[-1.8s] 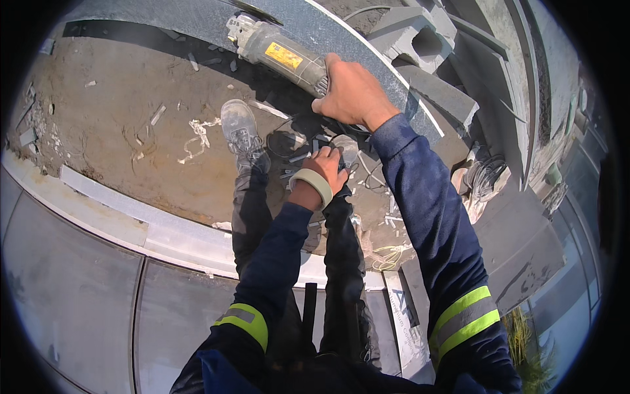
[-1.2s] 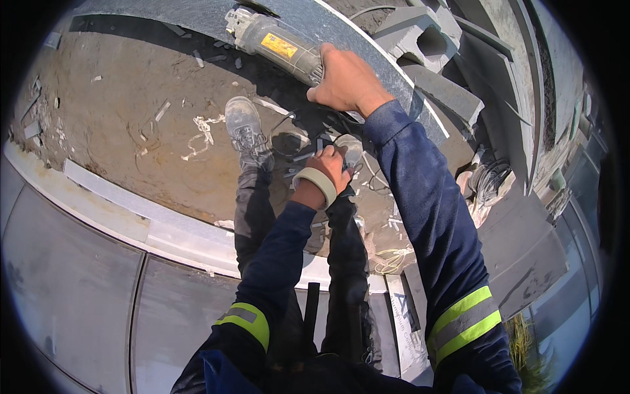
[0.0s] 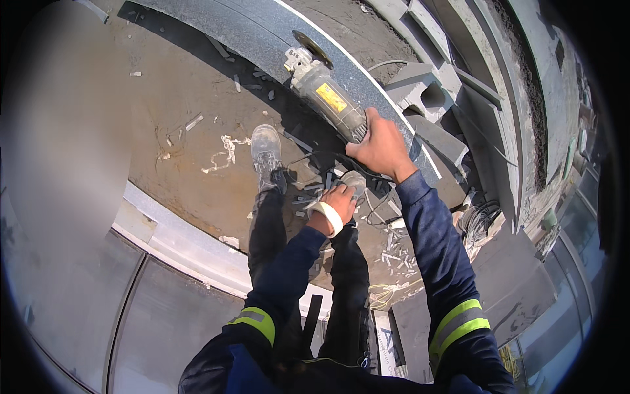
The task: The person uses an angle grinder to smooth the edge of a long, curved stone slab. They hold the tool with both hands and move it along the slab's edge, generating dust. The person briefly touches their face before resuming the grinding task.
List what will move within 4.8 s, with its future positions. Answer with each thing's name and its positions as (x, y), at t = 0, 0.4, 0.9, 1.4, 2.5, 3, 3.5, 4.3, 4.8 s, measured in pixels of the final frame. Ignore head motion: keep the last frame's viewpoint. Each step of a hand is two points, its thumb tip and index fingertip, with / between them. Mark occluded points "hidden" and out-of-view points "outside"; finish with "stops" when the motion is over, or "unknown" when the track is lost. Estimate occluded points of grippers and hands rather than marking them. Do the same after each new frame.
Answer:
grey angle grinder with yellow label: (326, 95) (436, 160) (506, 256) (521, 291) (477, 374) (480, 340) (485, 363) (478, 337) (450, 360)
right hand: (355, 148)/(369, 128) (426, 224)/(438, 204) (466, 298)/(475, 281) (481, 317)/(486, 306) (433, 377)/(445, 366) (426, 353)/(434, 341) (428, 377)/(442, 360) (420, 354)/(434, 340) (411, 368)/(424, 355)

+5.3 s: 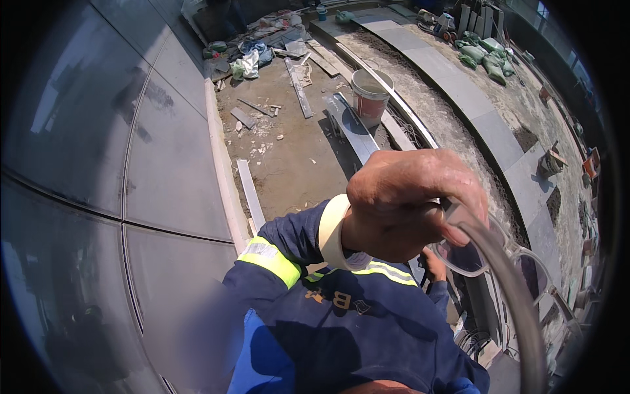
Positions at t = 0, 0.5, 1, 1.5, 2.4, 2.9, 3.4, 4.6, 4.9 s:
grey angle grinder with yellow label: (432, 230) (431, 223) (427, 231) (417, 230) (423, 248) (435, 261) (415, 238) (394, 209) (394, 208)
clear-framed tinted glasses: (502, 254) (485, 310) (466, 312) hidden hidden hidden hidden hidden hidden
left hand: (462, 246)/(470, 213) (311, 363)/(345, 319) (305, 323)/(311, 331) (206, 234)/(232, 267) (265, 139)/(282, 133) (419, 179)/(418, 168) (366, 289)/(359, 283) (362, 287)/(352, 284) (362, 287)/(352, 285)
right hand: (421, 249)/(424, 248) (419, 250)/(424, 249) (412, 257)/(417, 256) (406, 260)/(413, 257) (403, 273)/(411, 272) (423, 285)/(431, 284) (416, 257)/(424, 254) (397, 227)/(402, 223) (397, 226)/(403, 222)

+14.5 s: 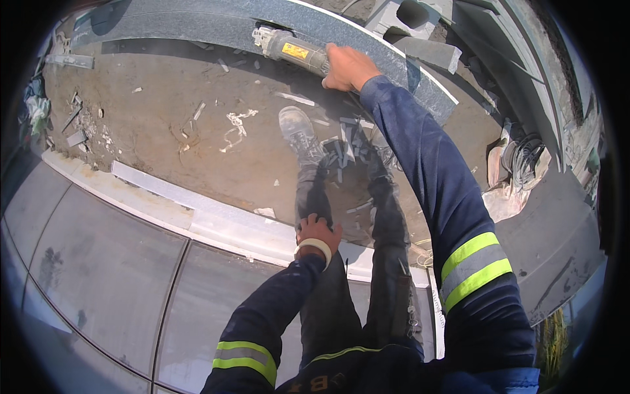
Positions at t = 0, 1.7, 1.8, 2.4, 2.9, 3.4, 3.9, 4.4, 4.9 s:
grey angle grinder with yellow label: (292, 48) (305, 58) (303, 57) (307, 55) (311, 58) (306, 57) (301, 53) (310, 56) (320, 60)
right hand: (333, 80)/(336, 60) (345, 91)/(350, 71) (344, 89)/(348, 70) (348, 87)/(352, 68) (350, 89)/(353, 70) (346, 88)/(349, 68) (341, 83)/(343, 64) (349, 87)/(353, 67) (358, 92)/(362, 72)

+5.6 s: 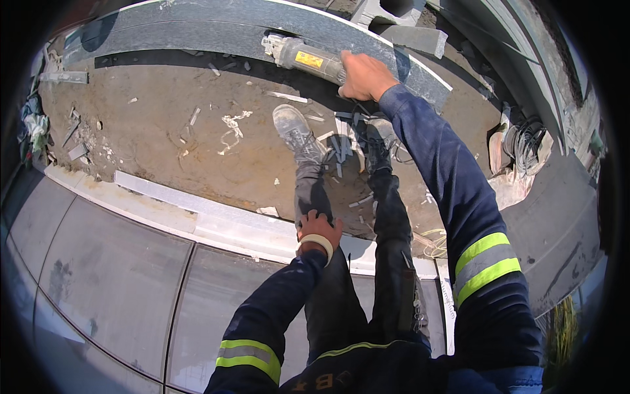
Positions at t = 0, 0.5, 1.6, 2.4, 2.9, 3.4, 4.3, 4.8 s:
grey angle grinder with yellow label: (305, 58) (311, 59) (295, 53) (298, 55) (315, 61) (320, 62) (325, 64) (318, 62)
right hand: (348, 87)/(350, 66) (351, 92)/(356, 69) (336, 81)/(337, 59) (339, 83)/(341, 62) (357, 91)/(360, 70) (359, 94)/(363, 72) (366, 96)/(369, 76) (358, 93)/(362, 72)

